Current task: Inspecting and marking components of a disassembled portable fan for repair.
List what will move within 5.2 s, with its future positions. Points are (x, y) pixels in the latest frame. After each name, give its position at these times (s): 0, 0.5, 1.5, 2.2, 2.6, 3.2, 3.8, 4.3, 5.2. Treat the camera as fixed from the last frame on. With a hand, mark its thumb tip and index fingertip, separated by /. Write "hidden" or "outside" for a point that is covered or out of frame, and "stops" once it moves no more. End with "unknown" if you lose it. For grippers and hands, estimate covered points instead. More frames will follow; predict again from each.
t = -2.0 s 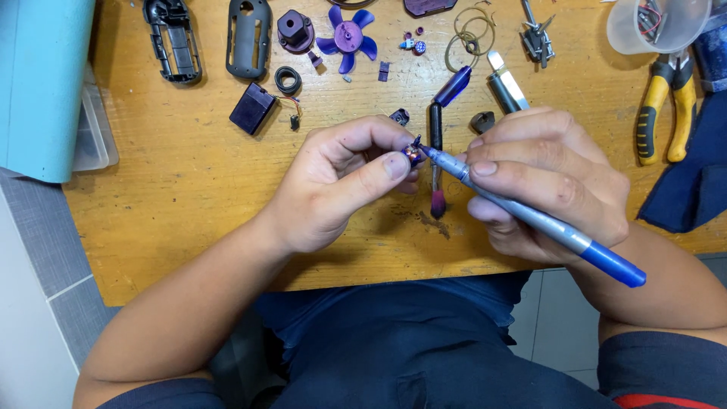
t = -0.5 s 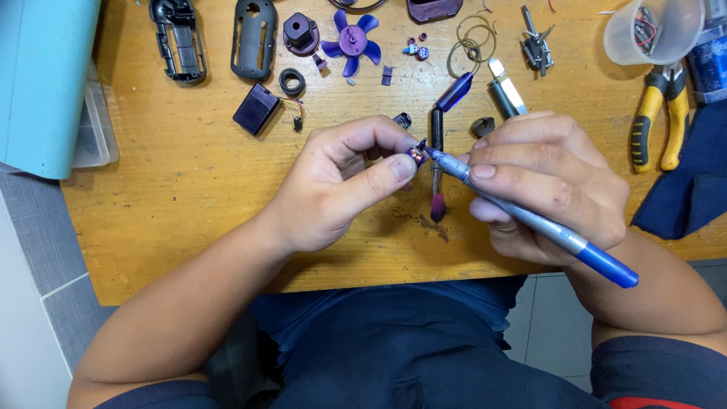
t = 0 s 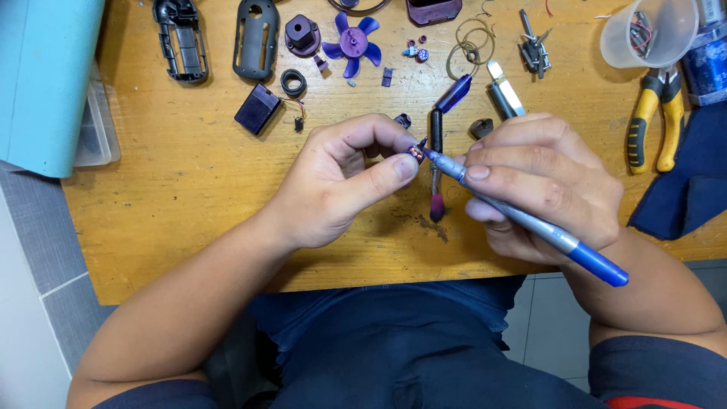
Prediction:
blue and silver marker pen: (525, 217) (532, 214) (525, 213) (520, 214) (519, 214) (519, 213) (514, 215) stops
left hand: (409, 166)/(416, 158) (412, 166)/(411, 157) (417, 168)/(406, 151) (418, 170)/(400, 152) (419, 172)/(397, 151) (418, 170)/(395, 149) (415, 167)/(387, 146) (416, 168)/(387, 148) (415, 162)/(392, 161)
right hand: (473, 206)/(470, 176) (480, 203)/(478, 172) (472, 200)/(472, 170) (467, 202)/(464, 171) (465, 205)/(465, 170) (466, 201)/(463, 170) (461, 201)/(459, 171) stops

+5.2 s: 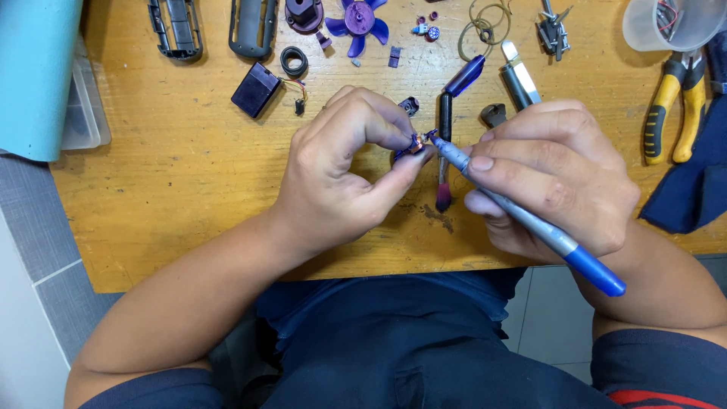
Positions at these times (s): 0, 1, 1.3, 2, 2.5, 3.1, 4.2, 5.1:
blue and silver marker pen: (527, 212) (536, 216) (529, 222) (570, 210) (577, 213) (540, 211) (542, 209) (546, 210)
left hand: (424, 150)/(399, 148) (415, 146)/(399, 153) (416, 144)/(401, 157) (431, 153)/(400, 148) (409, 140)/(410, 147) (399, 135)/(424, 159) (404, 138)/(423, 162) (408, 141)/(424, 167)
right hand: (472, 198)/(472, 167) (480, 203)/(476, 170) (473, 204)/(472, 173) (510, 190)/(519, 160) (521, 197)/(528, 164) (491, 202)/(492, 166) (486, 201)/(489, 163) (494, 200)/(493, 163)

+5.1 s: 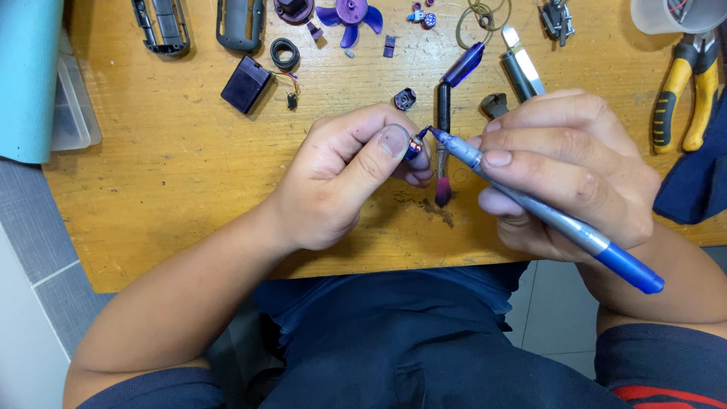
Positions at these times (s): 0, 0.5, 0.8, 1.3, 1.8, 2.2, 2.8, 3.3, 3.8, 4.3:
left hand: (401, 139)/(420, 164) (402, 140)/(417, 166) (404, 141)/(417, 166) (407, 139)/(412, 164) (412, 145)/(414, 161) (413, 145)/(414, 157) (414, 146)/(412, 156) (415, 149)/(410, 149) (415, 147)/(409, 143) (417, 152)/(405, 138)

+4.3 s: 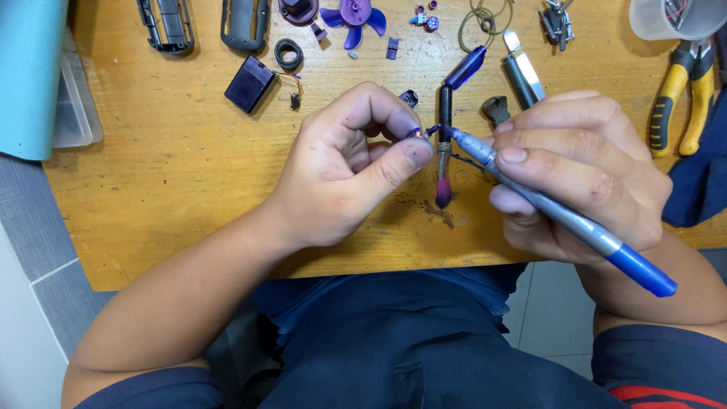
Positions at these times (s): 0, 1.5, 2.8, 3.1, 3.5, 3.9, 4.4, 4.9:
left hand: (422, 150)/(410, 137) (427, 157)/(401, 131) (427, 160)/(395, 134) (429, 160)/(397, 134) (429, 159)/(397, 134) (428, 161)/(402, 135) (424, 157)/(409, 138) (417, 146)/(410, 141)

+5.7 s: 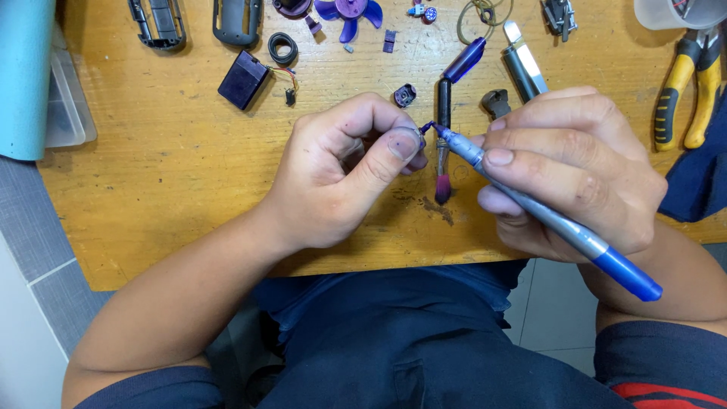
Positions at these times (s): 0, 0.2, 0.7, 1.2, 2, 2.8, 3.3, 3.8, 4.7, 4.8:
blue and silver marker pen: (546, 210) (565, 214) (573, 216) (547, 151) (506, 143) (516, 150) (513, 156) (522, 149) (521, 169) (522, 169)
small motor rotor with copper windings: (419, 139) (419, 137) (423, 135) (423, 137) (423, 148) (418, 132) (428, 144) (437, 144) (435, 160) (437, 161)
left hand: (410, 139)/(413, 149) (412, 141)/(417, 143) (417, 148)/(424, 135) (411, 136)/(434, 149) (406, 139)/(443, 153) (401, 125)/(431, 148) (413, 136)/(419, 173) (405, 139)/(442, 109) (441, 200)/(439, 105) (437, 199)/(440, 106)
right hand: (485, 193)/(489, 163) (503, 196)/(506, 163) (509, 205)/(512, 164) (492, 161)/(507, 140) (421, 191)/(488, 144) (434, 162)/(488, 143) (434, 158)/(478, 150) (450, 156)/(492, 145) (446, 177)/(488, 173) (446, 177)/(493, 176)

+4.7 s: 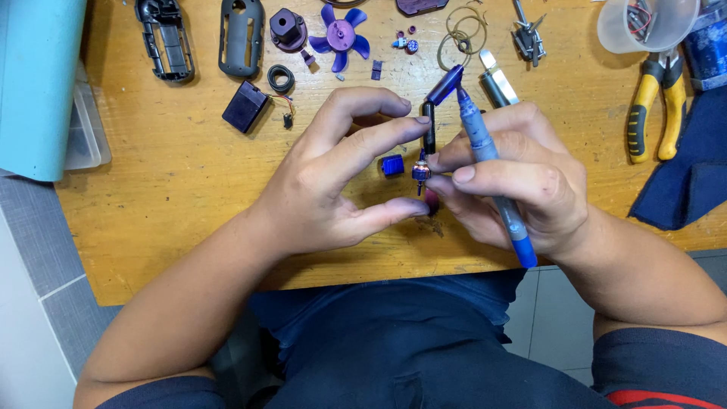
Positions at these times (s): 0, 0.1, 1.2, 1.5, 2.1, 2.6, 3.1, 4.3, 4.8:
blue and silver marker pen: (495, 176) (497, 176) (503, 173) (557, 169) (499, 146) (490, 170) (493, 173) (475, 190) (474, 187)
left hand: (427, 207)/(420, 123) (424, 207)/(421, 123) (418, 172)/(416, 156) (414, 177)/(419, 150) (413, 176)/(432, 153) (371, 191)/(448, 157) (387, 196)/(447, 166) (390, 197)/(442, 161) (402, 180)/(421, 154)
right hand: (432, 187)/(466, 180) (432, 187)/(470, 183) (435, 180)/(475, 180) (470, 194)/(532, 177) (444, 190)/(475, 132) (426, 199)/(468, 171) (433, 203)/(470, 176) (417, 196)/(452, 176) (429, 191)/(456, 171)

